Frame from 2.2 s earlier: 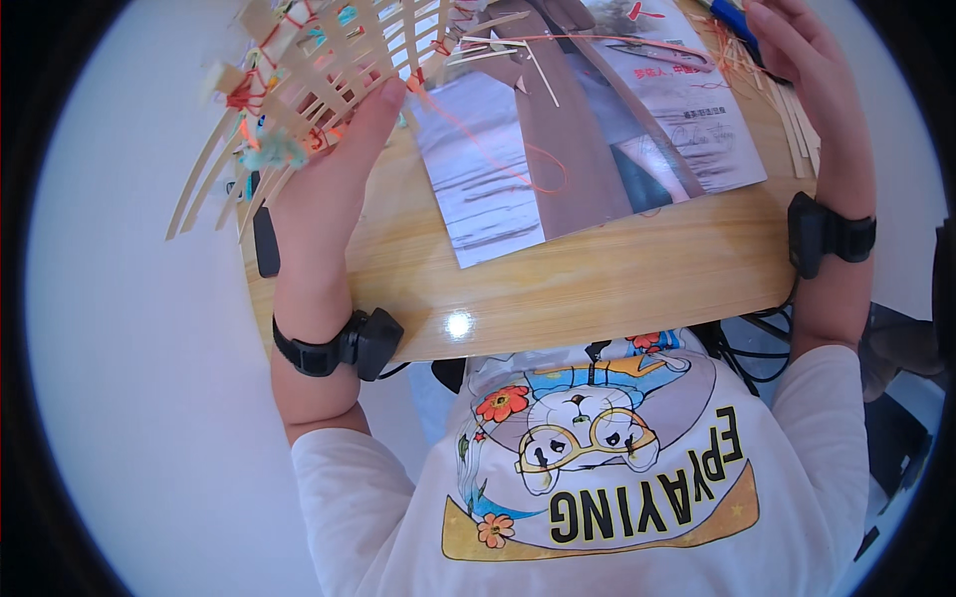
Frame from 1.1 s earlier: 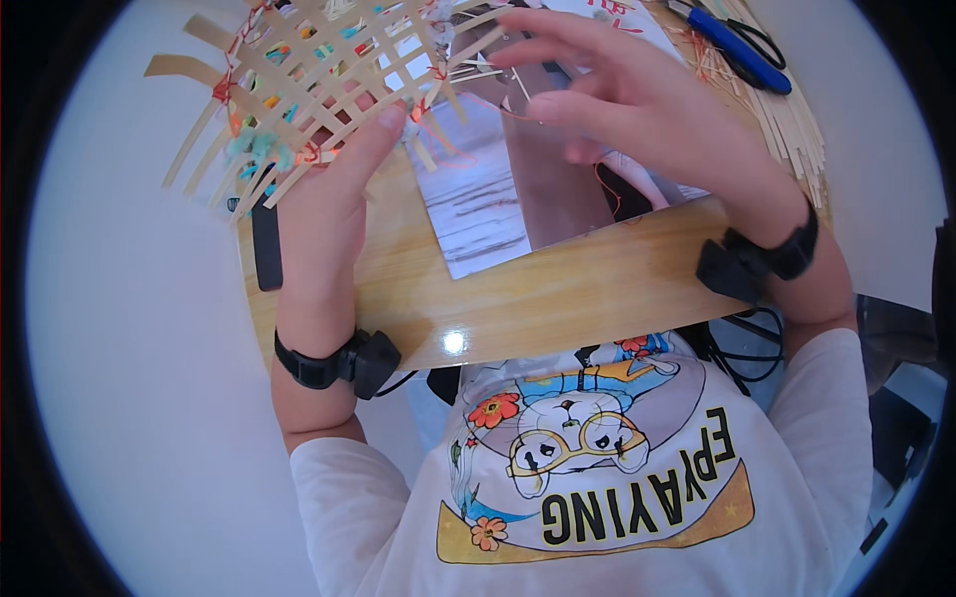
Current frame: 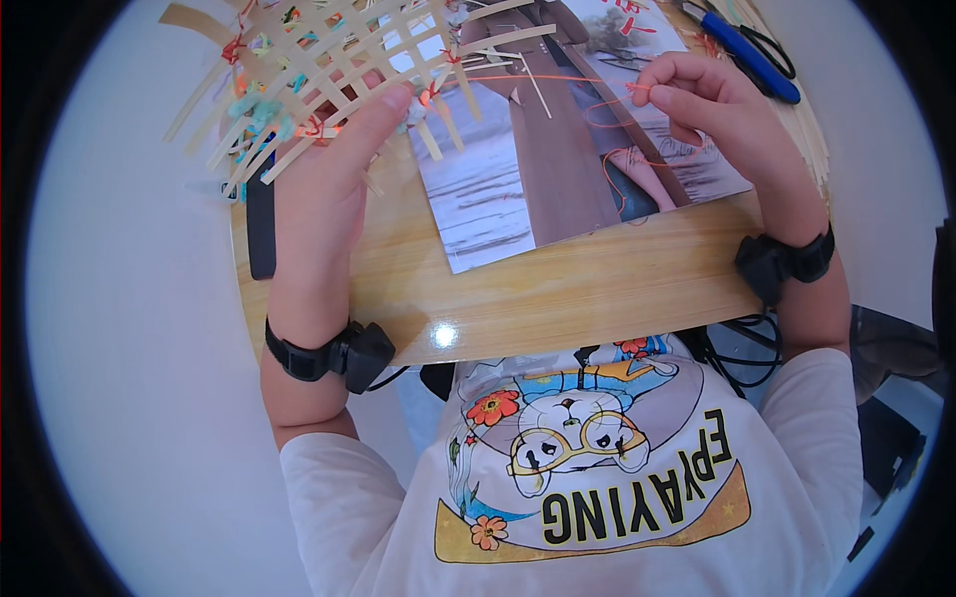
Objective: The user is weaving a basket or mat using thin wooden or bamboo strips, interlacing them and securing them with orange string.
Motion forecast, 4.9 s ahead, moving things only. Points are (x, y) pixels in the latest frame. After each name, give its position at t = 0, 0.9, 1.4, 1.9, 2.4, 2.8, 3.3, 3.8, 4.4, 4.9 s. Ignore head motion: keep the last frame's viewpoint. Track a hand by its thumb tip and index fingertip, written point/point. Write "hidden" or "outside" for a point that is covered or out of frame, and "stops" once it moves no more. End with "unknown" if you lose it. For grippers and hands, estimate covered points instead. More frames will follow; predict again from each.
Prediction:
woven bamboo lattice: (338, 54) (336, 54) (340, 58) (350, 55) (391, 48) (387, 38) (373, 35) (360, 30) (344, 55) (360, 50)
orange string: (612, 101) (608, 153) (437, 93) (488, 114) (481, 63) (446, 74) (457, 99) (579, 139) (479, 85) (488, 85)
left hand: (396, 96)/(385, 56) (366, 95)/(381, 62) (350, 89)/(397, 73) (364, 87)/(396, 58) (326, 78)/(416, 61) (328, 80)/(408, 62) (338, 75)/(411, 56) (329, 80)/(396, 54) (417, 122)/(411, 78) (384, 111)/(395, 75)
right hand: (657, 95)/(643, 102) (688, 144)/(664, 135) (507, 123)/(471, 91) (505, 87)/(505, 58) (516, 80)/(503, 57) (492, 107)/(461, 85) (490, 133)/(470, 119) (545, 80)/(534, 66) (515, 88)/(516, 70) (510, 82)/(518, 70)

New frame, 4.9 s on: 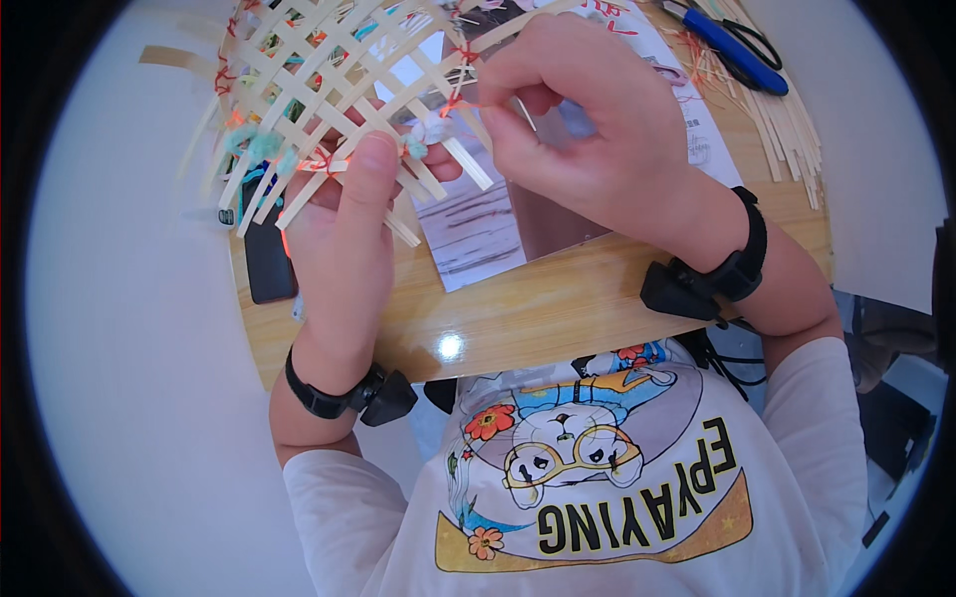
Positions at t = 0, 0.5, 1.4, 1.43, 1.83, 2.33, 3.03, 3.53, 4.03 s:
woven bamboo lattice: (336, 78) (325, 77) (307, 63) (307, 63) (321, 60) (315, 63) (381, 65) (492, 87) (479, 117)
orange string: (463, 104) (448, 103) (431, 159) (431, 159) (558, 161) (554, 137) (563, 189) stops
left hand: (363, 138)/(374, 100) (363, 133)/(372, 96) (307, 103)/(349, 74) (302, 105)/(346, 75) (323, 114)/(368, 75) (304, 113)/(356, 83) (354, 116)/(406, 89) (396, 120)/(469, 188) (465, 178)/(461, 150)
right hand: (486, 99)/(492, 87) (484, 128)/(490, 98) (479, 192)/(470, 183) (479, 188)/(473, 175) (496, 97)/(469, 50) (601, 152)/(592, 155) (595, 178)/(563, 132) (534, 134)/(508, 140) (518, 160)/(501, 169)

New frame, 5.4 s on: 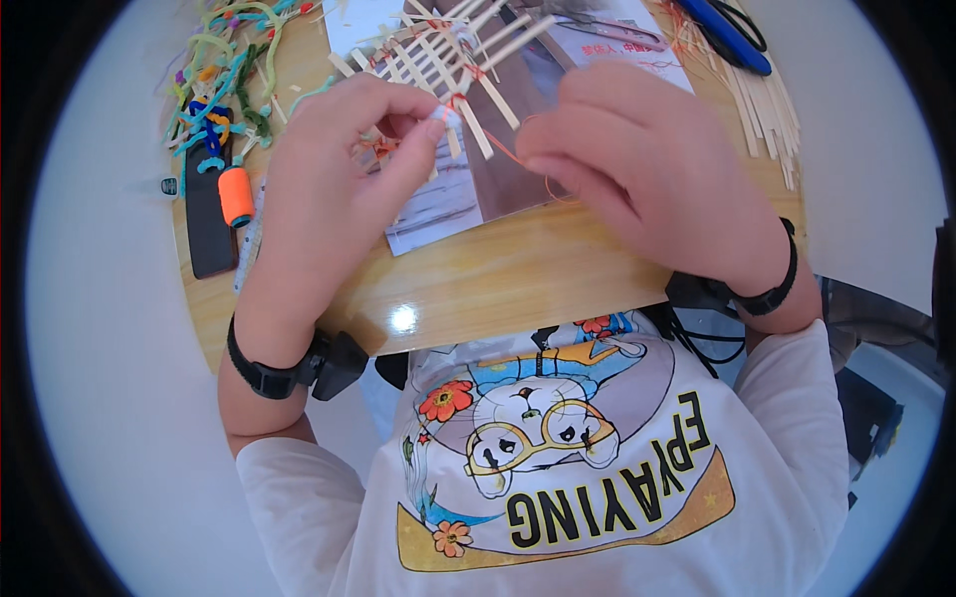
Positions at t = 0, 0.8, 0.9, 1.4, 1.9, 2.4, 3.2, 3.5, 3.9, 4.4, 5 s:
woven bamboo lattice: (427, 67) (461, 101) (458, 103) (458, 104) (372, 46) (302, 29) (274, 28) (272, 28) (279, 29) (306, 29) (335, 41)
orange string: (508, 152) (577, 148) (574, 150) (582, 149) (630, 221) (604, 119) (558, 132) (549, 129) (552, 106) (525, 99) (530, 96)
left hand: (430, 134)/(425, 121) (454, 180)/(453, 161) (457, 184)/(454, 164) (474, 178)/(466, 172) (393, 108)/(375, 107) (331, 74)/(315, 75) (293, 65)/(283, 70) (293, 68)/(282, 72) (301, 69)/(284, 76) (333, 85)/(315, 82) (378, 111)/(367, 108)
right hand: (549, 168)/(540, 148) (561, 64)/(560, 50) (553, 71)/(553, 59) (626, 104)/(630, 97) (845, 406)/(836, 384) (927, 254)/(908, 212) (818, 125)/(800, 105) (776, 78)/(768, 70) (800, 81)/(792, 54) (605, 146)/(612, 134) (644, 102)/(628, 91)

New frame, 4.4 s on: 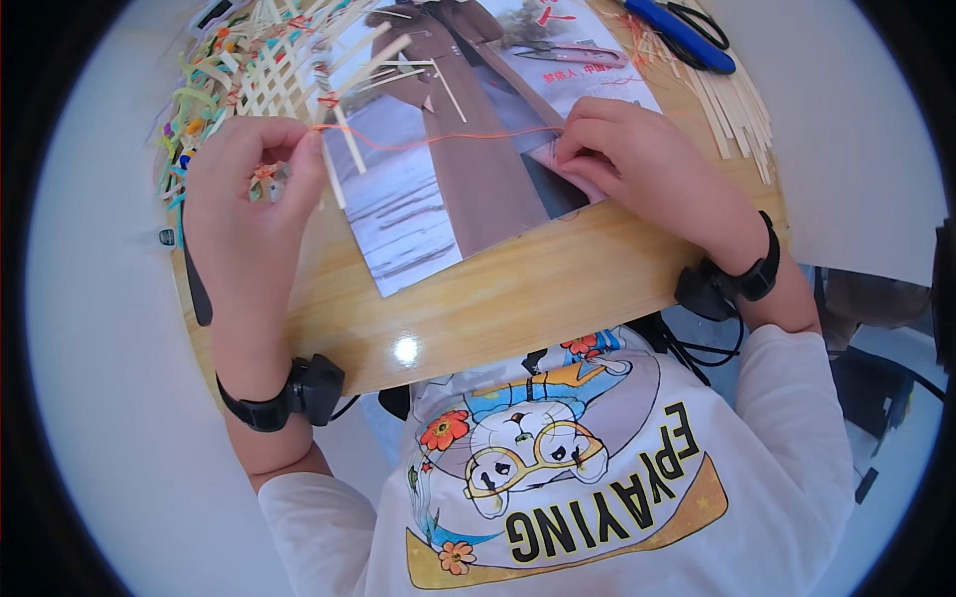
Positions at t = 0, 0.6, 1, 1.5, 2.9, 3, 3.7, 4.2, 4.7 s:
woven bamboo lattice: (281, 90) (308, 102) (336, 102) (364, 116) stops
orange string: (493, 136) (491, 138) (447, 149) (425, 188) (435, 188) (435, 188) (427, 188) stops
left hand: (311, 142)/(295, 141) (355, 165)/(344, 165) (371, 173)/(364, 168) (402, 199)/(398, 188) (392, 189)/(388, 186) stops
right hand: (575, 171)/(580, 159) (603, 128)/(586, 120) (522, 147)/(500, 126) (463, 161)/(441, 139) (441, 149)/(456, 128) (439, 148)/(456, 127) (450, 131)/(452, 122) (429, 148)/(423, 135) (442, 167)/(423, 139)

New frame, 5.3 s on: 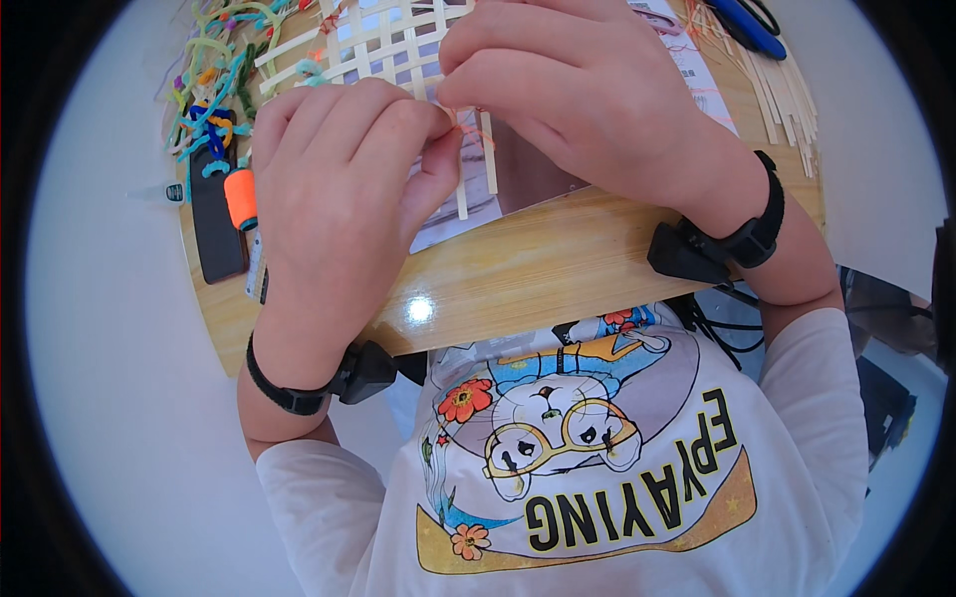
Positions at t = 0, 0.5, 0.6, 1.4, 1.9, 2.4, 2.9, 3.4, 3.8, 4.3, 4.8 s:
woven bamboo lattice: (394, 57) (387, 52) (389, 51) (388, 49) (375, 47) (378, 51) (392, 54) (388, 48) (376, 26) (380, 38) (398, 50)
orange string: (472, 131) (465, 125) (466, 124) (466, 123) (452, 101) (455, 119) (467, 124) (470, 105) (622, 88) (612, 92) (586, 97)
small thread snips: hidden hidden hidden (647, 9) (647, 9) (647, 9) (647, 9) (647, 9) (647, 9) outside (388, 14)
left hand: (431, 136)/(427, 129) (422, 134)/(422, 123) (422, 134)/(422, 123) (422, 134)/(422, 127) (411, 130)/(410, 123) (414, 130)/(413, 122) (437, 139)/(432, 128) (427, 139)/(421, 128) (397, 120)/(394, 111) (414, 126)/(408, 122) (426, 136)/(423, 135)
right hand: (488, 111)/(477, 82) (490, 114)/(473, 82) (490, 116)/(473, 82) (489, 102)/(460, 83) (519, 101)/(481, 70) (480, 98)/(444, 71) (477, 85)/(447, 57) (515, 55)/(479, 17) outside (640, 8)/outside (600, 7)/outside

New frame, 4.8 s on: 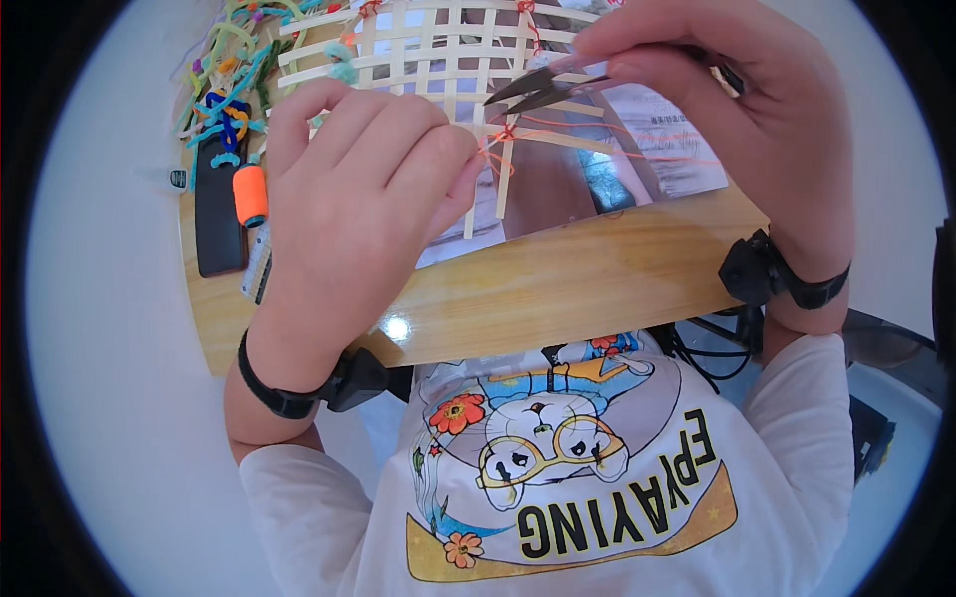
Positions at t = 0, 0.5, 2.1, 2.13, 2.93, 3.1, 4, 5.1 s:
woven bamboo lattice: (433, 72) (438, 75) (444, 80) (445, 80) hidden hidden (442, 74) (464, 77)
orange string: (597, 137) (596, 136) (503, 170) (504, 170) hidden hidden (631, 155) (554, 168)
small thread snips: (556, 82) (525, 110) (541, 116) (544, 114) (540, 115) (537, 116) (617, 60) hidden
right hand: (626, 63)/(622, 50) (581, 95)/(577, 75) (585, 101)/(577, 86) (585, 101)/(576, 85) (585, 95)/(572, 85) (583, 91)/(572, 86) (661, 37)/(637, 30) (543, 170)/(526, 131)

